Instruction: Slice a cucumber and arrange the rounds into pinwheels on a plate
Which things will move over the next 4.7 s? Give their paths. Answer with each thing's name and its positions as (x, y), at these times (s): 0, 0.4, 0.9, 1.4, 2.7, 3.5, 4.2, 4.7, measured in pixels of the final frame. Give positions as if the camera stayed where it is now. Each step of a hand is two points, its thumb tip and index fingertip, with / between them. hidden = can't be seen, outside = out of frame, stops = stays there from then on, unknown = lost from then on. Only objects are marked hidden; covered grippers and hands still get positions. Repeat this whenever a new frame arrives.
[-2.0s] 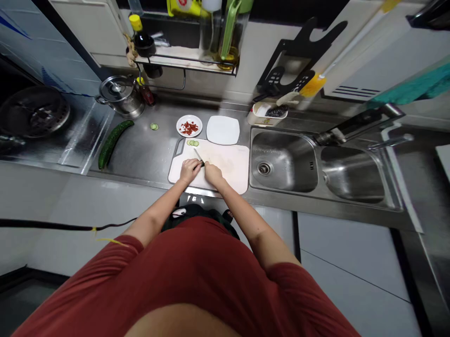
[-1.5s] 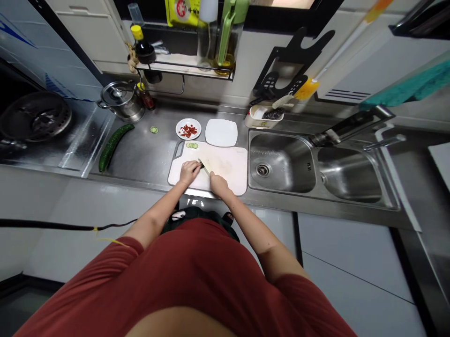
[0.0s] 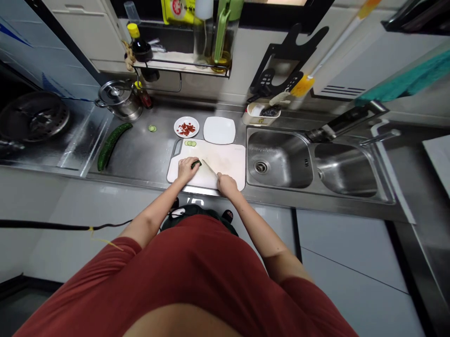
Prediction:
kitchen knife with black handle: (214, 171) (221, 171) (224, 169) (227, 169) (228, 170) (221, 166) (206, 164) (205, 165)
thin cucumber round: hidden (213, 165) (215, 164) (200, 149) (197, 143) stops
left hand: (199, 164)/(199, 160) (213, 171)/(214, 161) (216, 169)/(215, 167) (200, 149)/(198, 149) (193, 143)/(195, 142) (186, 154)/(186, 153) (197, 164)/(199, 162) (198, 164)/(200, 162)
right hand: (221, 180)/(219, 178) (226, 176)/(224, 174) (228, 174)/(227, 172) (234, 176)/(233, 175) (234, 177)/(232, 175) (228, 176)/(227, 176) (211, 172)/(211, 171) (210, 172)/(210, 172)

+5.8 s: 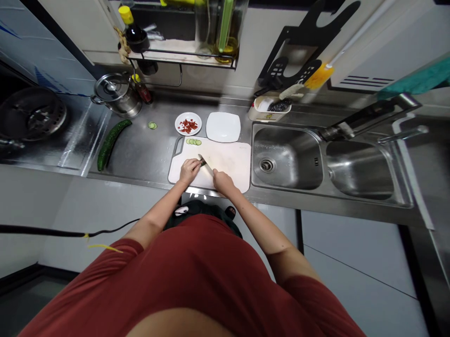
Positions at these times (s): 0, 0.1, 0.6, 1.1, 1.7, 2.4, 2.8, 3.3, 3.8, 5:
kitchen knife with black handle: (209, 168) (209, 168) (203, 161) (206, 165) (201, 158) (203, 162) (202, 159) (201, 159) (206, 166) (202, 161)
right hand: (216, 177)/(214, 175) (215, 176)/(213, 174) (212, 172)/(209, 170) (213, 174)/(210, 171) (209, 169)/(205, 165) (211, 171)/(208, 170) (210, 169)/(205, 166) (209, 170)/(206, 167) (214, 177)/(211, 174) (210, 171)/(207, 169)

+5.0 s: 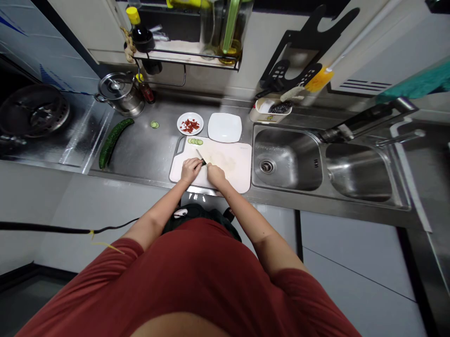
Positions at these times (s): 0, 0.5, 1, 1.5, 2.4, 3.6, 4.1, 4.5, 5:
kitchen knife with black handle: (203, 160) (203, 159) (206, 163) (209, 168) (220, 172) (228, 174) (231, 168) stops
thin cucumber round: hidden hidden hidden hidden (218, 169) (220, 163) (202, 147) (203, 143) (203, 143)
left hand: (201, 164)/(203, 162) (201, 164)/(203, 162) (201, 164)/(203, 162) (201, 164)/(203, 162) (201, 164)/(202, 160) (221, 163)/(220, 163) (201, 148)/(200, 146) (200, 143)/(201, 142) (199, 142)/(201, 143)
right hand: (211, 171)/(208, 169) (211, 170)/(208, 168) (214, 174)/(211, 172) (216, 178)/(213, 175) (228, 181)/(226, 178) (233, 178)/(232, 174) (236, 177)/(237, 176) stops

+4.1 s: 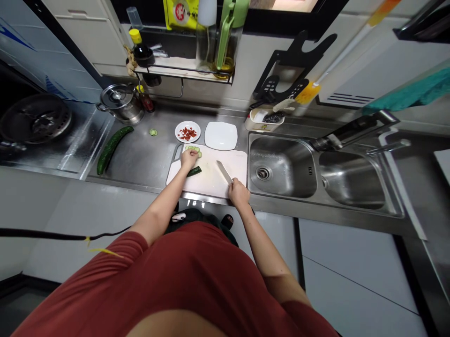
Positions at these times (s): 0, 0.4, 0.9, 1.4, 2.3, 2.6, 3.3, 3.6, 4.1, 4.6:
kitchen knife with black handle: (227, 175) (226, 176) (226, 176) (226, 176) (226, 175) (227, 175) (219, 173) (208, 173) (205, 173) (209, 178)
left hand: (198, 155)/(197, 154) (197, 150)/(198, 149) (196, 150)/(198, 150) (198, 150)/(198, 150) (191, 162)/(192, 161) (194, 167)/(195, 166) (197, 169)/(199, 168) stops
right hand: (232, 184)/(233, 183) (231, 185)/(231, 184) (232, 185)/(231, 183) (231, 185)/(231, 183) (231, 184)/(231, 182) (232, 184)/(232, 182) (222, 182)/(222, 180) (212, 181)/(212, 179) (210, 181)/(209, 179) (214, 186)/(212, 185)

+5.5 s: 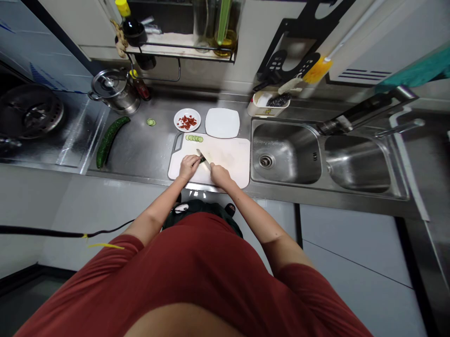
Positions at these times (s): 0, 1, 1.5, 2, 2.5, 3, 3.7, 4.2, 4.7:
kitchen knife with black handle: (207, 163) (204, 160) (205, 162) (205, 161) (203, 159) (207, 164) (200, 155) (206, 163) (201, 156)
right hand: (214, 171)/(211, 169) (212, 170)/(208, 168) (213, 172)/(210, 169) (212, 170)/(208, 168) (212, 170)/(208, 168) (215, 174)/(211, 172) (208, 164)/(205, 162) (213, 172)/(210, 170) (208, 165)/(205, 163)

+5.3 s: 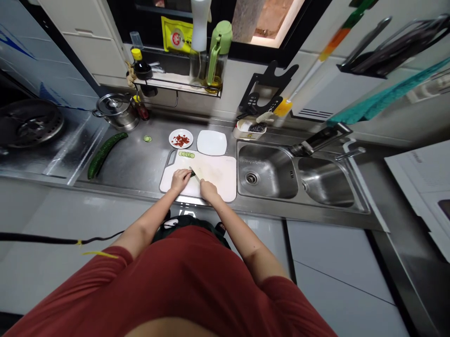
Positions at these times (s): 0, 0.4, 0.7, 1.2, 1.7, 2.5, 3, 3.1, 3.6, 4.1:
kitchen knife with black handle: (198, 179) (201, 183) (203, 185) (211, 180) (215, 180) (214, 184) (217, 180) stops
thin cucumber round: hidden hidden hidden (206, 174) (207, 173) (205, 173) (192, 159) (193, 158) stops
left hand: (190, 174)/(192, 172) (190, 174)/(192, 172) (190, 174)/(192, 172) (189, 169)/(190, 166) (207, 175)/(206, 170) (206, 175)/(205, 174) (192, 158)/(191, 157) (193, 158)/(192, 156) stops
right hand: (204, 188)/(201, 185) (208, 192)/(205, 189) (209, 194)/(207, 191) (219, 187)/(216, 183) (221, 183)/(218, 175) (221, 186)/(218, 180) (222, 188)/(222, 188) stops

